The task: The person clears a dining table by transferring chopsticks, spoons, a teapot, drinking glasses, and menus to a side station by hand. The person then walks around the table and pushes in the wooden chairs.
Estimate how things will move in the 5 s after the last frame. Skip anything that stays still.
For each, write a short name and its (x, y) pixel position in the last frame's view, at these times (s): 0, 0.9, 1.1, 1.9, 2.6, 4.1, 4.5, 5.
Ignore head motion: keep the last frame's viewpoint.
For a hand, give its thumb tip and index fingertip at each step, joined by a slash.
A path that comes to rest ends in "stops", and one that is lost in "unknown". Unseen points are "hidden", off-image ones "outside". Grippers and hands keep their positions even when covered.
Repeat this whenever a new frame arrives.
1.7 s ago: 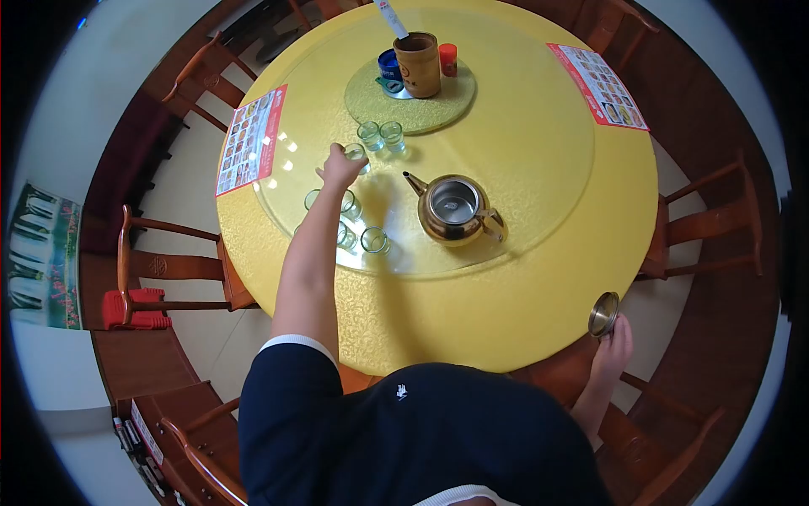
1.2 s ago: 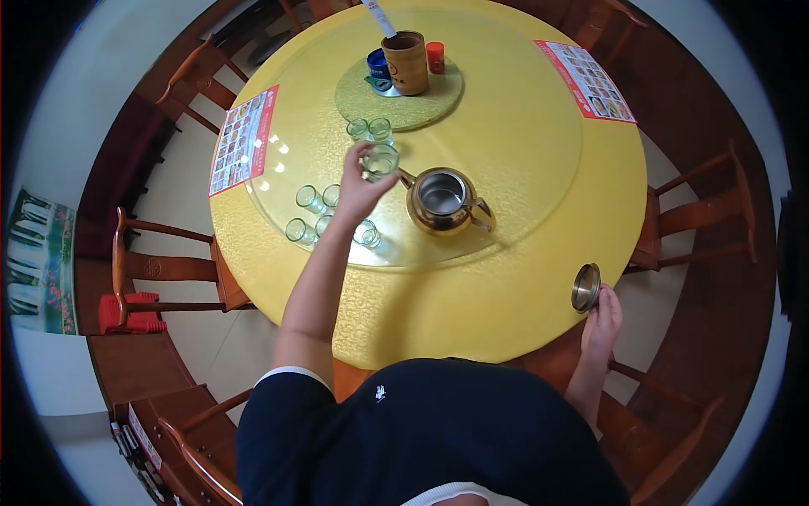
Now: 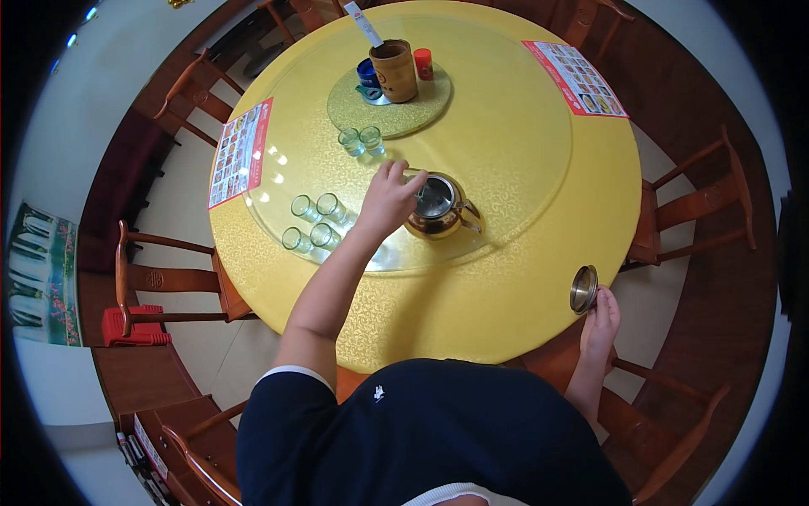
brass teapot lid: (583, 290) (583, 292) (582, 292) (596, 309) (583, 288) (591, 296) stops
green-tinted drinking glass: (412, 188) (365, 198) (361, 207) stops
green-tinted drinking glass: (351, 140) (351, 140) (351, 140) (353, 134) (348, 137) (412, 194) (415, 152) (380, 133)
left hand: (410, 198)/(425, 174) (370, 213)/(363, 180) (364, 222)/(360, 196) (377, 151)/(363, 127) (364, 140)/(335, 130) (408, 199)/(423, 172) (423, 181)/(458, 168) (390, 145)/(368, 124)
right hand: (603, 292)/(596, 285) (602, 296)/(595, 288) (602, 295)/(595, 287) (611, 314)/(606, 306) (603, 291)/(596, 284) (610, 300)/(604, 292) stops

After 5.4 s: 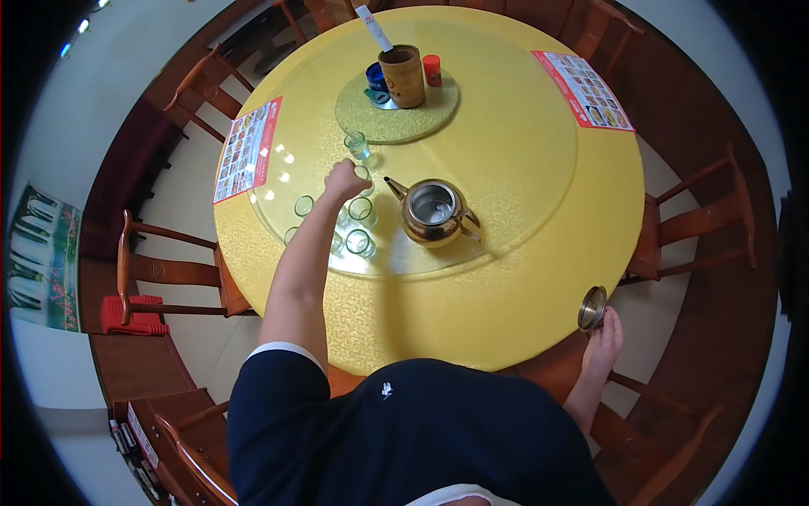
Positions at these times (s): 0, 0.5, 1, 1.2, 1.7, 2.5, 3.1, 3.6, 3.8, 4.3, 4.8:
brass teapot lid: (592, 309) (587, 302) (591, 315) (590, 313) (578, 295) (585, 312) (584, 311) (556, 272) (478, 206) (417, 201) (419, 200)
green-tinted drinking glass: (358, 145) (358, 145) (358, 134) (354, 134) (320, 120) (405, 204) (423, 193) (399, 172) (351, 136) (311, 168) (329, 175)
left hand: (369, 183)/(352, 165) (375, 192)/(355, 175) (370, 147)/(347, 138) (364, 147)/(344, 140) (349, 136)/(298, 107) (412, 214)/(397, 174) (413, 198)/(443, 186) (418, 193)/(442, 182) (375, 155)/(362, 109) (327, 176)/(316, 147) (340, 187)/(336, 155)
right hand: (611, 314)/(605, 306) (607, 307)/(599, 299) (610, 320)/(604, 313) (609, 318)/(603, 311) (598, 298)/(591, 292) (605, 317)/(599, 310) (605, 317)/(599, 310) (574, 273)/(569, 266) (495, 207)/(496, 201) (424, 200)/(426, 192) (439, 203)/(449, 190)

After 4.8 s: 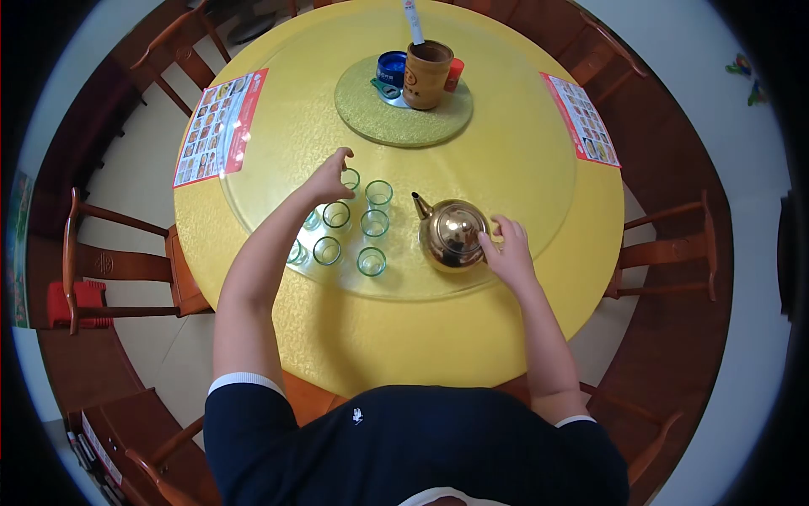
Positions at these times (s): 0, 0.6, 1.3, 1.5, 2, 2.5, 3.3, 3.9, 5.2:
brass teapot: (455, 235) (454, 236) (395, 378) (288, 464) outside outside outside outside outside
brass teapot lid: (458, 229) (458, 234) (383, 408) (274, 492) outside outside outside stops
green-tinted drinking glass: (348, 181) (357, 149) stops
left hand: (353, 194)/(350, 154) (334, 323)/(330, 339) outside outside outside outside outside outside (358, 423)/(344, 408)
right hand: (482, 237)/(491, 223) (488, 238)/(497, 255) (449, 403)/(450, 402) outside unknown

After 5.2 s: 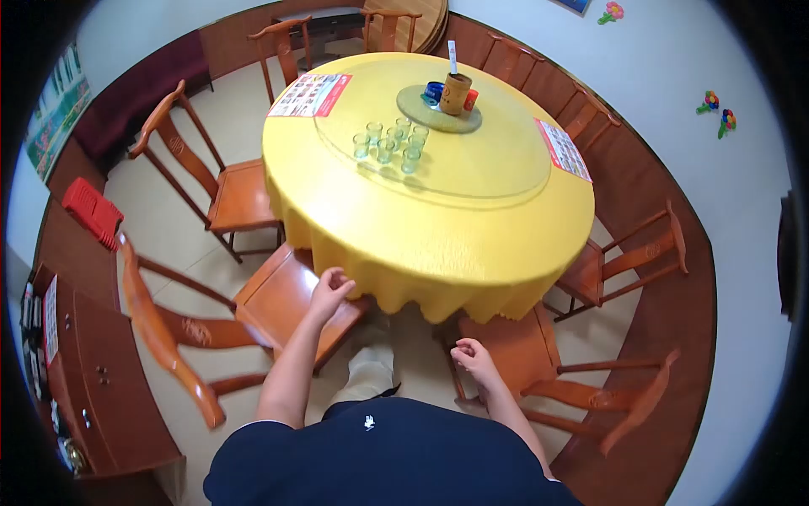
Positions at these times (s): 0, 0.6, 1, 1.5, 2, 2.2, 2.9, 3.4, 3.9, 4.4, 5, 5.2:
green-tinted drinking glass: (415, 147) (415, 147) (415, 147) (418, 145) (452, 163) (462, 194) (257, 233) (45, 338) hidden hidden hidden hidden
green-tinted drinking glass: (374, 132) (374, 132) (374, 132) (370, 130) (342, 145) (336, 170) outside hidden hidden hidden hidden hidden
green-tinted drinking glass: (360, 144) (360, 144) (360, 144) (368, 145) (350, 160) (353, 190) outside (106, 493) hidden (44, 377) stops
green-tinted drinking glass: (410, 159) (410, 159) (410, 159) (411, 156) (444, 175) (457, 205) (261, 256) (53, 356) hidden hidden hidden hidden
left hand: (352, 283)/(343, 272) (359, 151)/(359, 135) (370, 147)/(379, 134) (371, 148)/(380, 135) (366, 166)/(359, 152) (372, 196)/(356, 179) outside (109, 488)/(101, 486) unknown
right hand: (453, 351)/(457, 344) (411, 167)/(417, 153) (405, 160)/(405, 144) (407, 161)/(408, 144) (433, 183)/(440, 167) (452, 209)/(459, 188) (262, 260)/(261, 226) (66, 363)/(58, 338) (46, 360)/(40, 353) (45, 362)/(41, 360) (47, 365)/(44, 370) (46, 364)/(44, 369)

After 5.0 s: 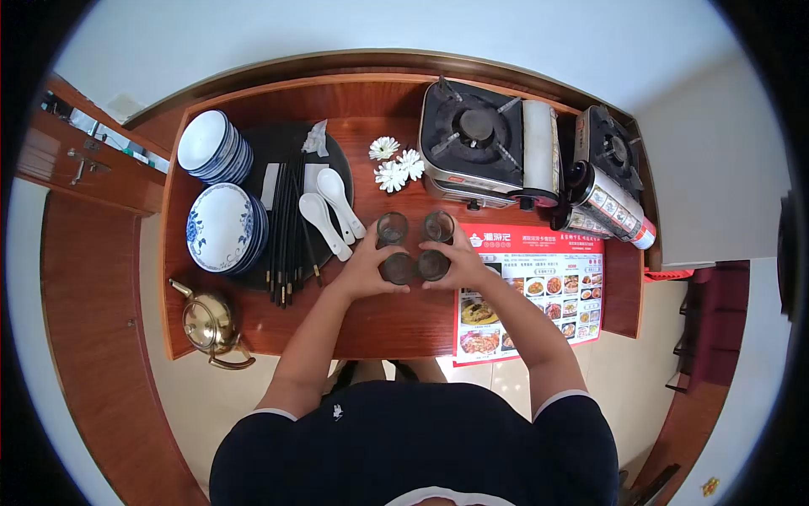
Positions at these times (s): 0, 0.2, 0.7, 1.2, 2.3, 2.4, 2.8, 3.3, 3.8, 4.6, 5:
green-tinted drinking glass: (437, 226) (436, 225) (433, 223) (455, 232) stops
green-tinted drinking glass: (392, 229) (392, 227) (401, 219) (427, 226) stops
green-tinted drinking glass: (398, 268) (399, 267) (401, 255) (425, 259) stops
green-tinted drinking glass: (432, 264) (432, 263) (434, 256) (454, 261) stops
left hand: (405, 291)/(405, 255) (406, 289)/(406, 254) (407, 282)/(404, 244) (435, 365)/(431, 346) outside outside outside outside outside outside outside
right hand: (428, 286)/(424, 246) (429, 285)/(425, 247) (425, 279)/(432, 243) (437, 403)/(444, 401) outside outside outside outside outside outside outside

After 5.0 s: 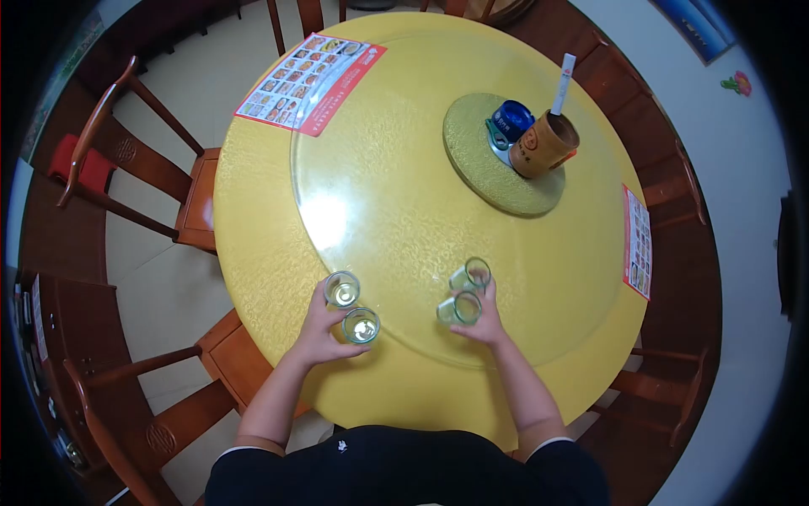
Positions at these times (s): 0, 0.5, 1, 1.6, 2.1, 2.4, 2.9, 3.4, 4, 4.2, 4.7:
green-tinted drinking glass: (461, 307) (470, 451) outside hidden hidden hidden hidden hidden hidden hidden hidden
green-tinted drinking glass: (473, 275) (478, 447) outside hidden hidden hidden hidden hidden hidden hidden hidden
green-tinted drinking glass: (341, 290) (314, 486) hidden hidden hidden hidden (44, 379) (44, 378) (43, 374) (43, 374) hidden
green-tinted drinking glass: (360, 326) (344, 505) hidden hidden hidden hidden (46, 377) (45, 376) (45, 374) (45, 374) hidden
left hand: (365, 349)/(361, 314) outside unknown
right hand: (449, 330)/(455, 295) (462, 465)/(474, 440) outside unknown

